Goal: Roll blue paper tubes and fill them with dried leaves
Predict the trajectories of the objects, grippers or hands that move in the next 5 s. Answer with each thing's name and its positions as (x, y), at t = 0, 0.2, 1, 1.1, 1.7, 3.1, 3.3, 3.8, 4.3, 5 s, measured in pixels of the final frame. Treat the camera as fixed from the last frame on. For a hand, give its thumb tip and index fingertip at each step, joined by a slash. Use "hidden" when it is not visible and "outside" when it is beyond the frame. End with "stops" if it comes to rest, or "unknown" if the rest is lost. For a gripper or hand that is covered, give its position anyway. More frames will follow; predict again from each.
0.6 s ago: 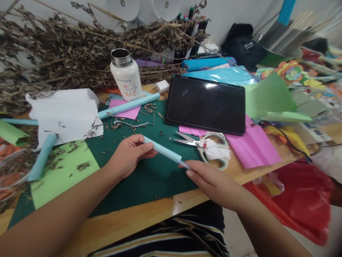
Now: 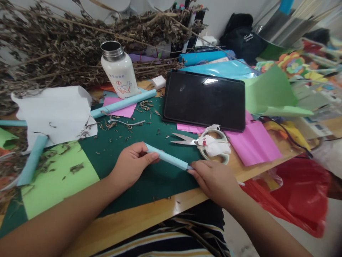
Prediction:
short light blue paper tube: (167, 158) (168, 157) (165, 153) (166, 154) (168, 155) (165, 152) (167, 153) (167, 151) (160, 149) (168, 152)
translucent plastic straw: (192, 169) (192, 168) (199, 167) (200, 168) (201, 170) (198, 166) (198, 165) (198, 166) (196, 167) (198, 166)
left hand: (159, 153)/(152, 157) (161, 154)/(155, 158) (159, 150)/(151, 152) (160, 151)/(153, 154) (162, 154)/(157, 156) (156, 148)/(149, 152) (159, 152)/(155, 156) (157, 148)/(149, 150) (156, 147)/(147, 148) (161, 148)/(154, 149)
right hand: (190, 169)/(193, 173) (189, 167)/(192, 171) (195, 167)/(188, 166) (194, 167)/(188, 167) (191, 164)/(188, 166) (190, 164)/(187, 162) (191, 163)/(188, 162) (190, 165)/(187, 165) (187, 165)/(185, 166) (192, 165)/(188, 165)

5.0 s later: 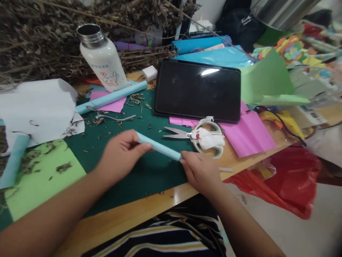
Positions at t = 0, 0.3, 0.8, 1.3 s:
short light blue paper tube: (159, 147) (169, 150) (131, 137) (137, 147)
translucent plastic straw: (191, 160) (194, 160) (209, 166) hidden
left hand: (151, 143)/(144, 144) (144, 134)/(137, 134) (120, 119)/(114, 128) (128, 130)/(113, 123)
right hand: (184, 159)/(181, 159) (186, 159)/(184, 161) (193, 162)/(186, 157) unknown

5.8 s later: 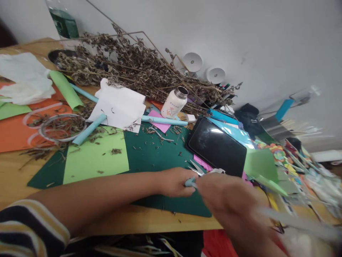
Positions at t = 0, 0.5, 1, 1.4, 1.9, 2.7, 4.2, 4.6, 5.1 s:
short light blue paper tube: (190, 183) (186, 191) (181, 201) (181, 194) (185, 184) (168, 187) (146, 148) (143, 144) (149, 161)
translucent plastic straw: hidden hidden (248, 187) (271, 201) (251, 212) (185, 142) (178, 140) stops

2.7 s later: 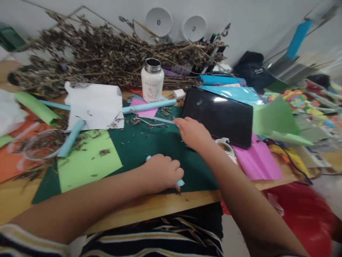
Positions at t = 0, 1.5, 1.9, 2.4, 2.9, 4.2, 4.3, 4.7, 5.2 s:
short light blue paper tube: (166, 171) (125, 141) (118, 137) (133, 153) (110, 141) (135, 152) (136, 152) (137, 154) (139, 149)
translucent plastic straw: (172, 122) (154, 122) stops
thin dried leaf sprig: hidden (147, 140) (144, 138) (146, 146) hidden (138, 149) (137, 149) hidden hidden
left hand: (179, 187)/(172, 175) (138, 143)/(137, 142) (135, 138)/(133, 145) (143, 150)/(141, 155) (120, 132)/(121, 136) (145, 155)/(141, 160) (145, 157)/(141, 161) (147, 158)/(143, 161) (149, 153)/(146, 134)
right hand: (180, 124)/(173, 120) (142, 142)/(138, 140) (150, 136)/(146, 137) (139, 152)/(139, 145) (155, 136)/(153, 141) (144, 149)/(135, 150) (143, 149)/(140, 149) (140, 168)/(139, 162) (148, 150)/(143, 149)

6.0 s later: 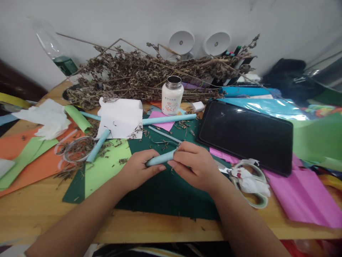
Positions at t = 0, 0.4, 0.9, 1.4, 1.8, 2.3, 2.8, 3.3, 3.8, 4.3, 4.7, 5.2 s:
short light blue paper tube: (161, 158) (160, 165) (137, 134) (138, 136) (156, 153) (152, 156) (154, 157) (157, 158) stops
small clump of dried leaves: hidden hidden hidden hidden (161, 124) (156, 142) (163, 144) (168, 146) (169, 147) (169, 150) stops
left hand: (163, 165)/(157, 167) (156, 168)/(152, 169) (142, 141)/(139, 144) (145, 143)/(141, 148) (158, 167)/(150, 171) (155, 167)/(149, 171) (160, 164)/(151, 168) (161, 166)/(151, 169) (161, 165)/(152, 168) (161, 166)/(150, 169) (162, 167)/(151, 168) (162, 167)/(153, 171)
right hand: (171, 161)/(171, 165) (175, 179)/(186, 182) (188, 121)/(186, 121) (182, 125)/(181, 127) (163, 120)/(166, 119) (159, 143)/(155, 145) (164, 160)/(159, 158) (170, 155)/(166, 152) (170, 156)/(169, 157) (178, 155)/(171, 156) (176, 149)/(173, 145) (169, 166)/(165, 161)

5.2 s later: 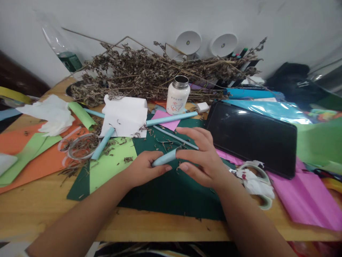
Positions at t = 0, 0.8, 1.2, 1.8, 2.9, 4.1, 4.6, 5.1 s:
short light blue paper tube: (165, 158) (163, 158) (161, 155) (164, 162) (163, 152) (163, 156) (164, 156) (156, 143)
left hand: (169, 166)/(160, 169) (167, 165)/(156, 168) (165, 162)/(155, 165) (167, 167)/(159, 172) (167, 160)/(156, 163) (168, 163)/(159, 165) (170, 164)/(158, 167) (162, 152)/(153, 158)
right hand: (179, 165)/(173, 160) (189, 152)/(175, 145) (187, 149)/(185, 148) (174, 175)/(170, 164) (181, 150)/(178, 150) (183, 151)/(180, 152) (179, 156)/(172, 159) (181, 159)/(185, 152)

